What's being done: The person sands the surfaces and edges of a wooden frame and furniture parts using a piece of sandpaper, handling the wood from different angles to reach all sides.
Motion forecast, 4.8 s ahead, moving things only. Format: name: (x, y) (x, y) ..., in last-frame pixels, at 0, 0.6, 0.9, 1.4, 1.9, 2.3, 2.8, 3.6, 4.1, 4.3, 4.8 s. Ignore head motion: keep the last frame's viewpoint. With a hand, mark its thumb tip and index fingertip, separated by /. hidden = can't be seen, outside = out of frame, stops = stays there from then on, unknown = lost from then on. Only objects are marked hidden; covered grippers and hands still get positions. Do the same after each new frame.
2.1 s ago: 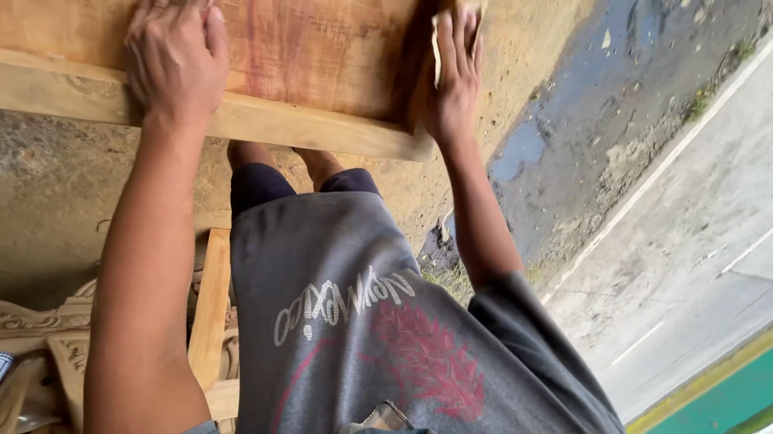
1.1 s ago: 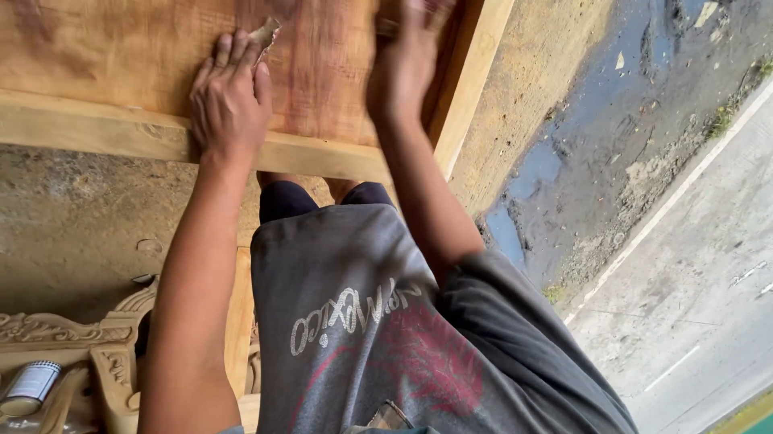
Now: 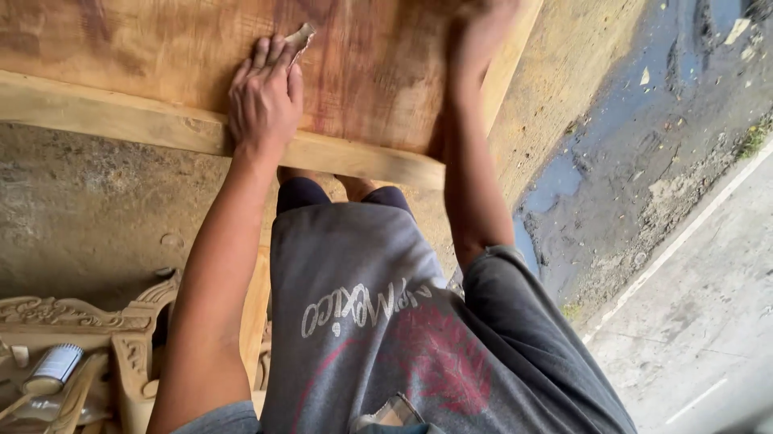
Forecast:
folded piece of sandpaper: (297, 41) (295, 47) (298, 49) outside outside outside outside outside (79, 259) (95, 237) (112, 254)
left hand: (291, 68)/(286, 48) (291, 70)/(289, 52) (299, 74)/(291, 51) outside outside outside outside outside (67, 253)/(79, 254) (94, 251)/(101, 247) (114, 266)/(111, 258)
right hand: (480, 8)/outside outside outside outside unknown

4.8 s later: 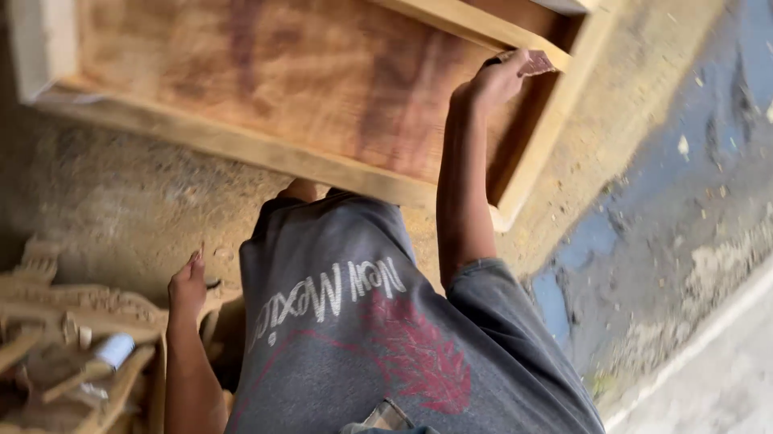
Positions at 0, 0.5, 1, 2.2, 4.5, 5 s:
folded piece of sandpaper: (201, 251) (227, 314) (181, 337) outside outside outside
folded piece of sandpaper: (535, 63) (302, 176) (227, 145) outside outside outside
left hand: (201, 261)/(198, 254) (226, 315)/(229, 312) (179, 343)/(189, 337) outside outside outside
right hand: (521, 51)/(513, 51) (309, 202)/(291, 177) (232, 158)/(217, 134) outside outside outside

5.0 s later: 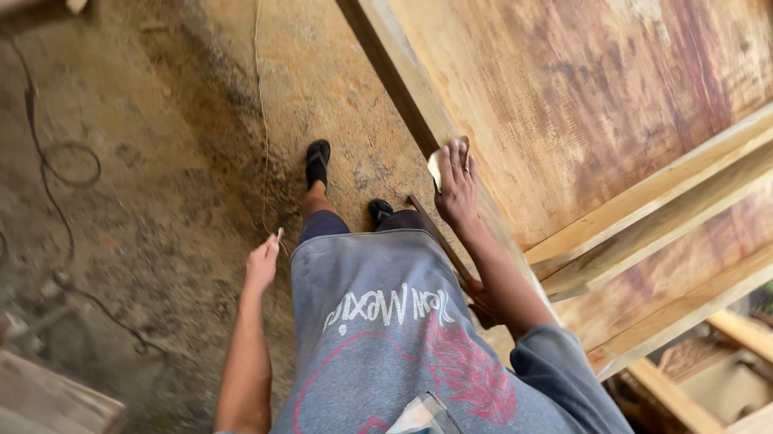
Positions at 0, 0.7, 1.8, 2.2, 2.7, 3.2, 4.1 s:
folded piece of sandpaper: (279, 235) (191, 157) (411, 138) (312, 167) (501, 149) (522, 280) (582, 350)
folded piece of sandpaper: (443, 162) (406, 96) (564, 384) (554, 375) (485, 265) (376, 365) (409, 422)
left hand: (276, 241)/(273, 233) (195, 152)/(192, 152) (408, 153)/(425, 139) (312, 176)/(310, 163) (482, 154)/(492, 156) (506, 280)/(519, 279) (567, 354)/(581, 349)
right hand: (448, 179)/(445, 147) (418, 118)/(420, 81) (559, 382)/(561, 386) (561, 367)/(551, 359) (475, 278)/(477, 265) (383, 360)/(369, 355) (416, 418)/(399, 414)

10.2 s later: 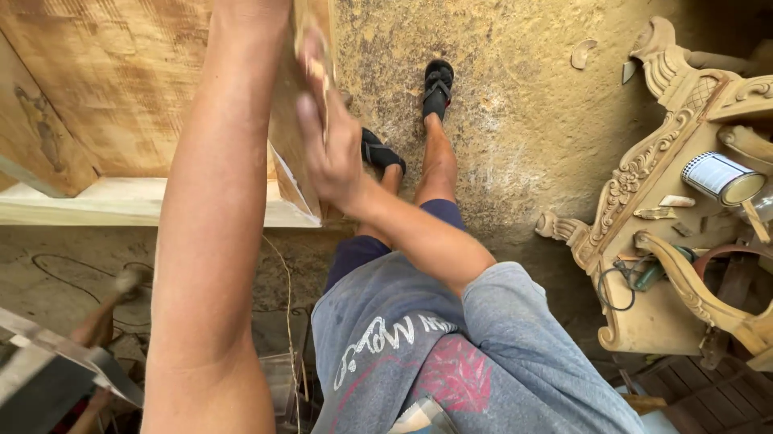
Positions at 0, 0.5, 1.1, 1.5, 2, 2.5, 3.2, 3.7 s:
folded piece of sandpaper: (321, 75) outside outside outside hidden hidden hidden hidden
right hand: (309, 107)/(311, 65) (315, 4)/outside outside outside unknown

